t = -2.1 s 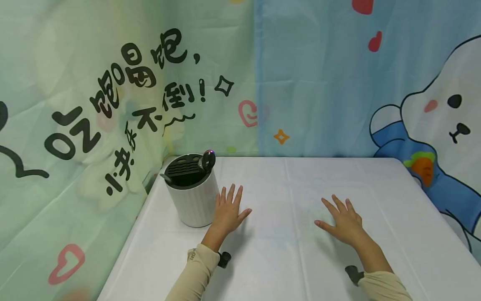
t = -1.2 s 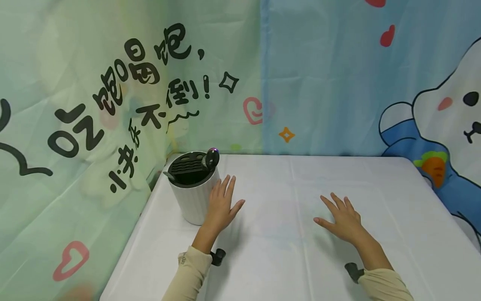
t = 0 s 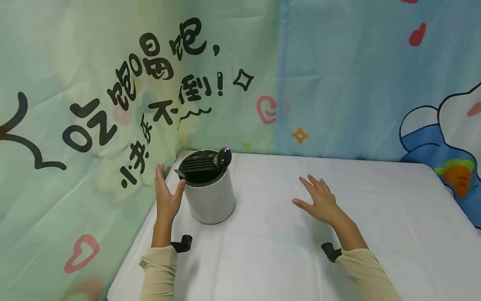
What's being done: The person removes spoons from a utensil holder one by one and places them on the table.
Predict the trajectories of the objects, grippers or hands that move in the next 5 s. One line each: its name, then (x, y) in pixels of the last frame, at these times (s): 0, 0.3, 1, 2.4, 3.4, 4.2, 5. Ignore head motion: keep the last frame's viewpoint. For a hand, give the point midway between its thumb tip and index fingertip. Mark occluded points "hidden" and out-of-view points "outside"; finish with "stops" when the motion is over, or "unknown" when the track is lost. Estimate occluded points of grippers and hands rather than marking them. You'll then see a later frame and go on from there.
black long-handled spoon: (224, 158) (224, 158) (224, 158) (223, 157) (226, 153) (231, 139) (244, 130)
left hand: (192, 169) (194, 171) (201, 170) stops
right hand: (308, 186) (286, 173) (249, 154) (241, 156) (243, 151) (251, 134) (265, 121)

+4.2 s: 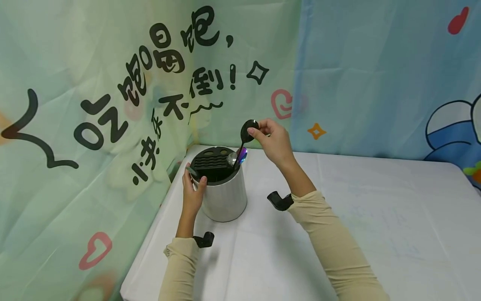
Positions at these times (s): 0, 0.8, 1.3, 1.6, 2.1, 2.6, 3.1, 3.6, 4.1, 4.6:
black long-handled spoon: (246, 137) (260, 128) (272, 143) (276, 150) (275, 165) (272, 178) (272, 187) (271, 192) (269, 200) (268, 207)
right hand: (266, 132) (283, 118) (293, 127) (295, 135) (294, 147) (292, 159) (290, 167) (290, 172) (289, 178) (287, 184)

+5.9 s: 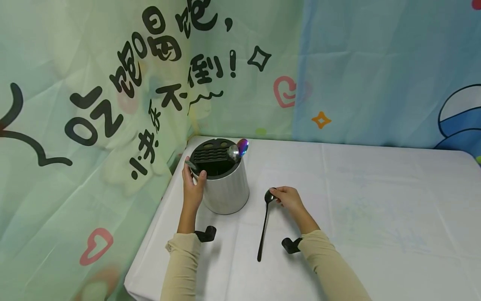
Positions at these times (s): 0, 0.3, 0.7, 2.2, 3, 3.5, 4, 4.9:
black long-handled spoon: (266, 216) (265, 216) (264, 216) (263, 221) (266, 221) (266, 221) (266, 225) (266, 225)
right hand: (285, 188) (284, 189) (284, 190) (283, 195) (286, 196) (289, 195) (292, 191) (276, 165)

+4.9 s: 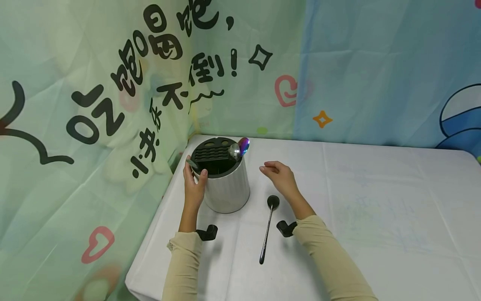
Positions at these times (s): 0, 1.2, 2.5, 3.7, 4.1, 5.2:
iridescent purple spoon: (244, 145) (244, 145) (244, 145) (249, 132) (254, 128) (263, 124)
right hand: (277, 164) (261, 150) (259, 148) (268, 133) (274, 129) (286, 122)

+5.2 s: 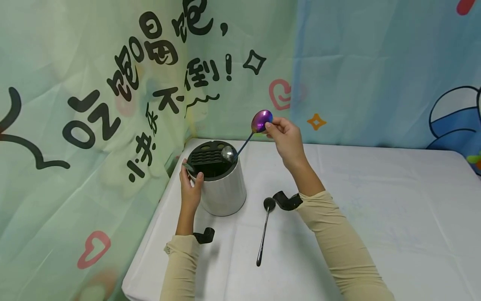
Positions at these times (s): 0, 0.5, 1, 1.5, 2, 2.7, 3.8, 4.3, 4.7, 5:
iridescent purple spoon: (257, 127) (262, 126) (269, 125) (279, 126) (289, 141) (296, 170) (296, 199) (291, 213) (289, 219) (289, 221)
right hand: (279, 125) (287, 122) (295, 120) (305, 120) (313, 131) (316, 158) (316, 184) (309, 194) (307, 198) (306, 200)

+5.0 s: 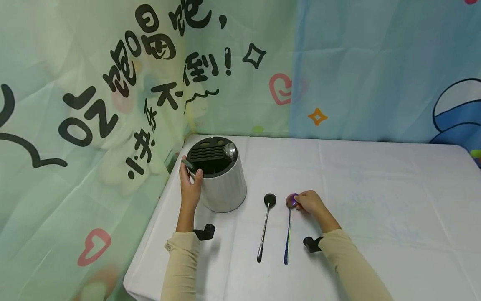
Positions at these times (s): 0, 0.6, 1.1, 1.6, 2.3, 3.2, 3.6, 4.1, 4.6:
iridescent purple spoon: (290, 217) (283, 248) stops
silver spoon: (231, 150) (231, 150) (231, 150) (231, 150) (231, 150) (230, 150) (230, 149) (229, 146) (229, 139)
right hand: (307, 196) (311, 200) (310, 195) (283, 162) (252, 147) (246, 154) (246, 154) (246, 150) (246, 143)

